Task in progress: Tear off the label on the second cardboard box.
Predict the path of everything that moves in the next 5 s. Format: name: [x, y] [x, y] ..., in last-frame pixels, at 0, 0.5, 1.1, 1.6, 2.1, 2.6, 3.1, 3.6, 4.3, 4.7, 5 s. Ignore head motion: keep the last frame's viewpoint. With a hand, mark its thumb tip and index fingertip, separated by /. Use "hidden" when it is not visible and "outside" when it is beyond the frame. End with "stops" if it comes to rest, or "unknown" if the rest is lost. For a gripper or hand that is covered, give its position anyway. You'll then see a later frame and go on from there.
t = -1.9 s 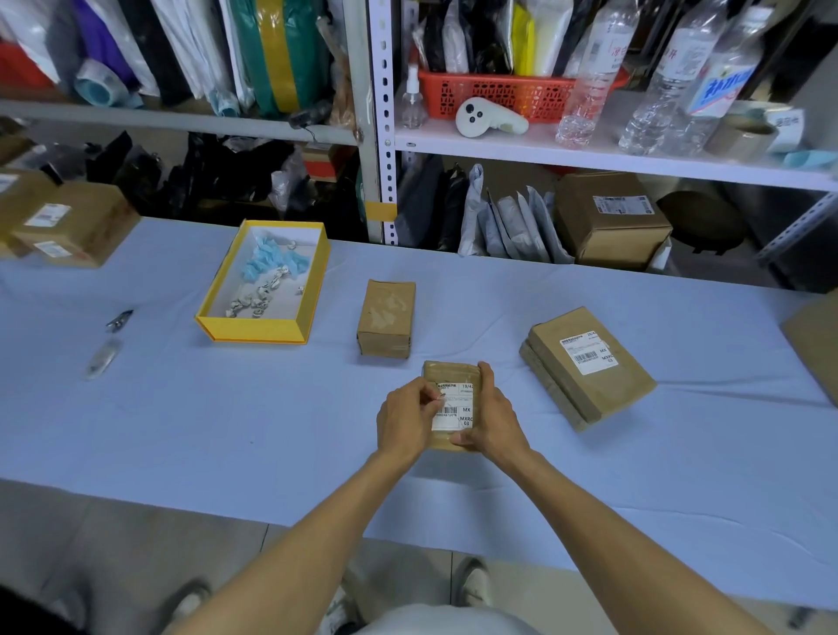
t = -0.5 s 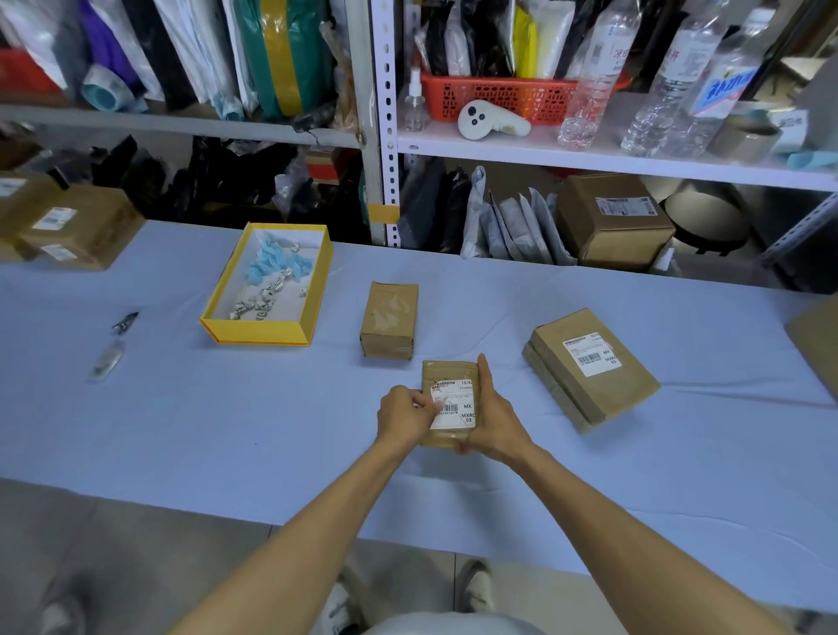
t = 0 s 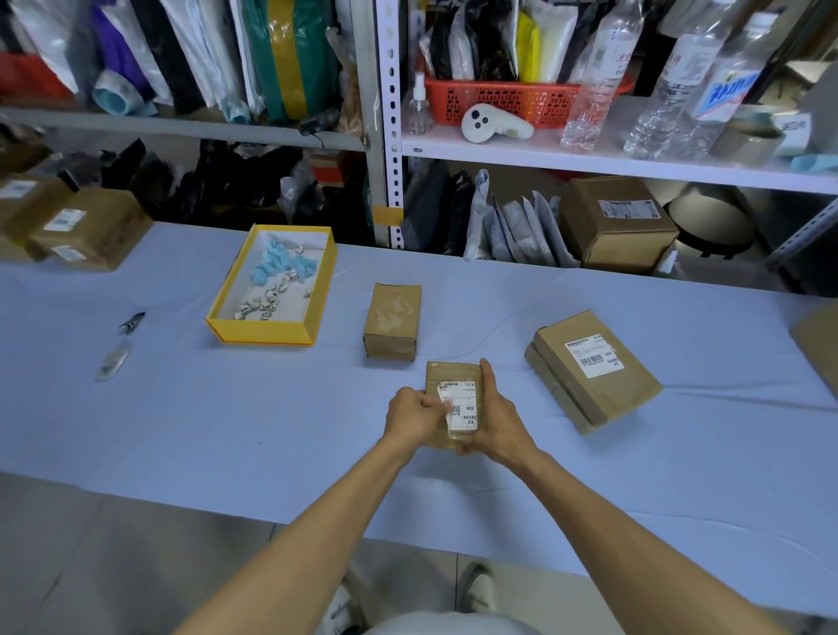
white shipping label of the small box: [458, 406] [458, 406] [460, 403] [433, 402] [464, 403] [463, 405] stops
left hand: [447, 403]/[446, 410] [447, 403]/[448, 409] [444, 395]/[446, 407] [426, 396]/[416, 399] [421, 395]/[418, 378] [440, 410]/[441, 382] [442, 410]/[446, 386] [444, 406]/[445, 388] [443, 392]/[445, 393] stops

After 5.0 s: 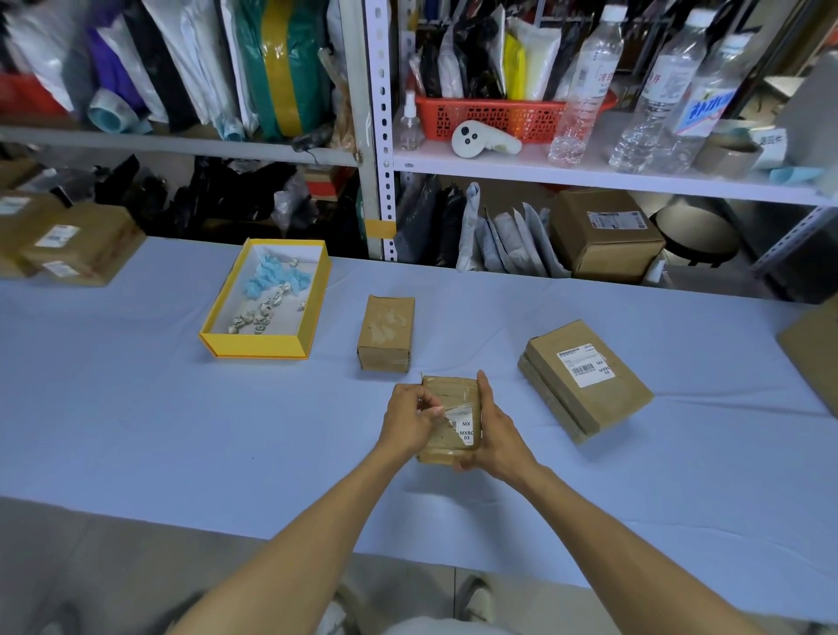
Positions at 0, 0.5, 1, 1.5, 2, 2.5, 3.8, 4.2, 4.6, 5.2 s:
white shipping label of the small box: [460, 422] [460, 422] [459, 422] [444, 400] [412, 391] [406, 393] [405, 405] stops
left hand: [442, 408]/[442, 410] [439, 409]/[438, 411] [438, 408]/[437, 410] [418, 394]/[419, 396] [384, 397]/[393, 390] [411, 405]/[400, 393] [424, 439]/[400, 412] [428, 441]/[406, 412] [420, 441]/[406, 410] [437, 438]/[408, 410]
right hand: [452, 469]/[482, 369] [455, 467]/[485, 370] [452, 468]/[484, 369] [453, 469]/[483, 372] [452, 468]/[484, 373] [450, 465]/[482, 375] [456, 417]/[463, 392] [429, 426]/[471, 396] [446, 418]/[462, 370] [427, 437]/[455, 391]

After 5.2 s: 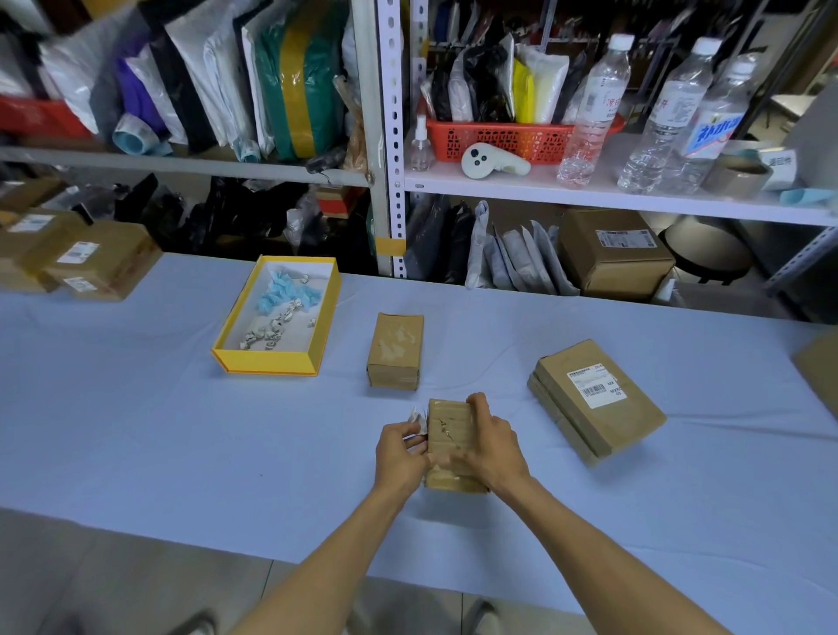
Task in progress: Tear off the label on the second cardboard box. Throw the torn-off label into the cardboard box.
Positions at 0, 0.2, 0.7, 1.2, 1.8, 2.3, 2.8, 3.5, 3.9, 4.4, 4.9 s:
small taped cardboard box: [456, 444] [455, 445] [455, 438] [474, 392] [483, 351] stops
white shipping label of the small box: [418, 424] [417, 424] [416, 414] [437, 368] [457, 322] [476, 320] [480, 375] [456, 365] [469, 377] stops
left hand: [446, 459]/[417, 429] [430, 462]/[414, 428] [429, 455]/[416, 421] [457, 401]/[446, 371] [460, 353]/[458, 329] [472, 315]/[475, 309] [472, 370]/[466, 368] [457, 369]/[456, 364] [471, 381]/[459, 371] [472, 369]/[485, 377] [477, 377]/[471, 377]
right hand: [437, 457]/[465, 411] [459, 429]/[469, 416] [453, 451]/[476, 415] [487, 403]/[493, 378] [504, 361]/[502, 344] [493, 333]/[490, 316] [477, 366]/[476, 366] [460, 358]/[468, 365] [473, 377]/[475, 370] [477, 380]/[477, 369] [470, 374]/[466, 366]

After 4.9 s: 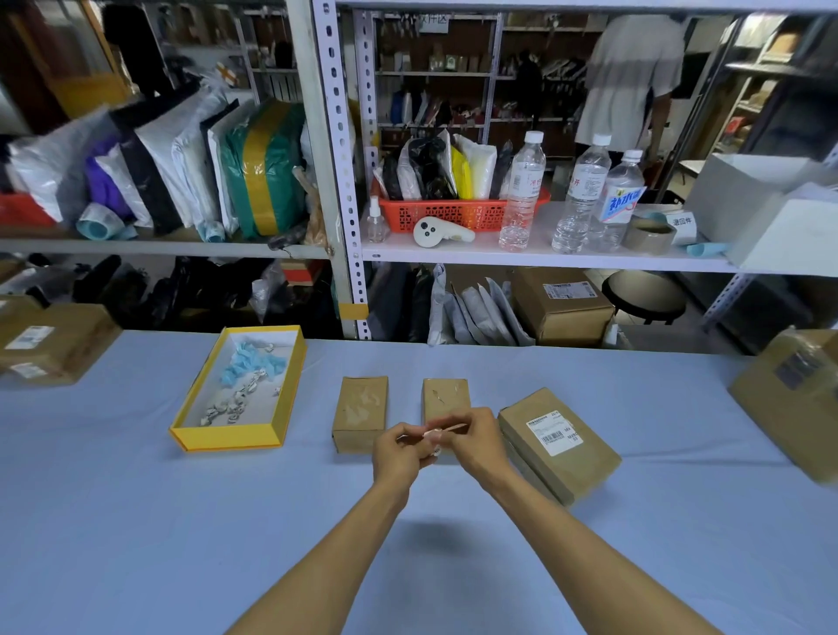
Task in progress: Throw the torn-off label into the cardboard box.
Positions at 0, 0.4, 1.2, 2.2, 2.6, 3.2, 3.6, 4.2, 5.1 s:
white shipping label of the small box: [433, 439] [447, 438] [447, 438] [473, 433] [522, 447] [789, 551] [821, 496] outside outside
left hand: [437, 436]/[432, 436] [452, 438]/[448, 428] [444, 440]/[447, 440] [471, 431]/[477, 433] [517, 440]/[521, 439] [781, 536]/[796, 554] [817, 489]/[817, 498] outside outside
right hand: [430, 434]/[426, 426] [452, 434]/[448, 431] [454, 439]/[445, 440] [473, 442]/[472, 431] [529, 457]/[521, 446] [791, 555]/[798, 558] outside/[836, 507] outside outside

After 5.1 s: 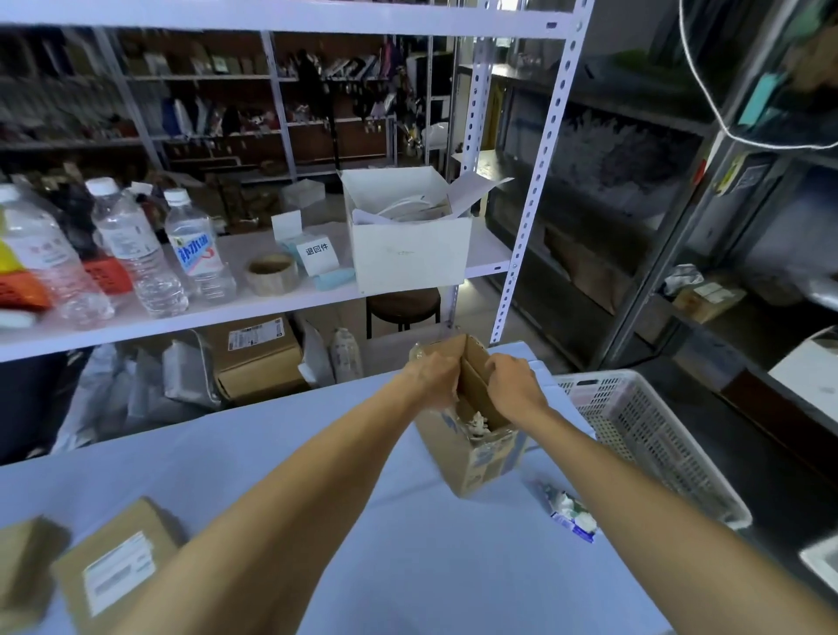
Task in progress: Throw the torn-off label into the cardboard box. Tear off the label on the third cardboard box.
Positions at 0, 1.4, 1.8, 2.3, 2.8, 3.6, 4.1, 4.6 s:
larger flat cardboard box: [120, 573] [120, 573] [118, 589] [132, 586] outside outside outside outside
white shipping label of the larger box: [119, 572] [119, 572] [115, 575] [130, 576] outside outside outside outside
left hand: [447, 386]/[457, 376] [65, 594]/[89, 572] [61, 618]/[44, 601] outside/[76, 621] outside outside outside outside
right hand: [503, 372]/[490, 373] [144, 542]/[160, 516] [136, 566]/[168, 534] [108, 626]/[169, 558] outside/[78, 632] outside/[77, 622] outside/[66, 630] outside/[66, 632]

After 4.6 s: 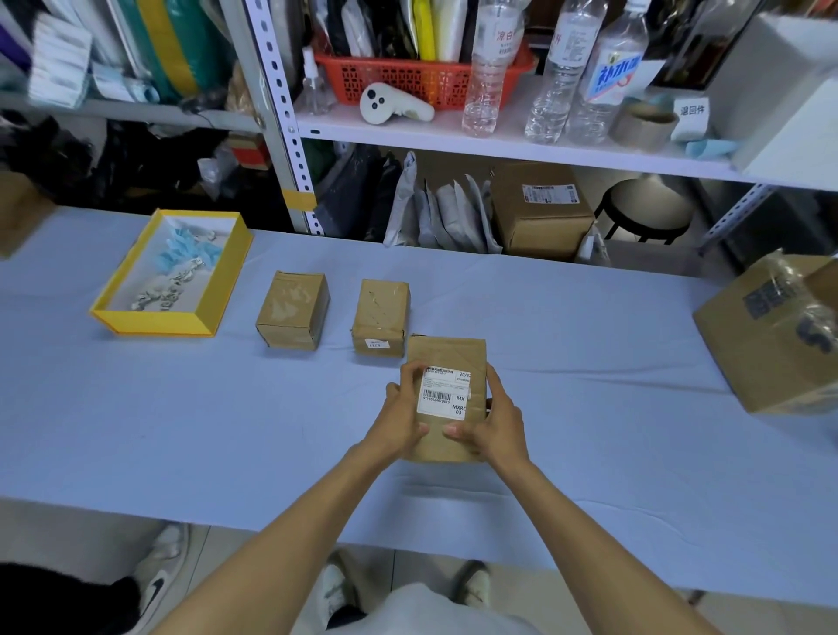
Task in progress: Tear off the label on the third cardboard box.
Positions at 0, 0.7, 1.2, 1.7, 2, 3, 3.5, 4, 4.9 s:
left hand: [420, 423]/[426, 369] [419, 425]/[433, 372] [425, 429]/[423, 373] [433, 376]/[426, 379] [434, 378]/[431, 375] [439, 385]/[430, 380] [430, 376]/[430, 384] [438, 380]/[432, 386] [438, 381]/[433, 386]
right hand: [444, 431]/[477, 364] [444, 433]/[475, 365] [445, 436]/[476, 367] [444, 437]/[481, 363] [445, 433]/[483, 363] [444, 433]/[490, 360] [450, 439]/[492, 350] stops

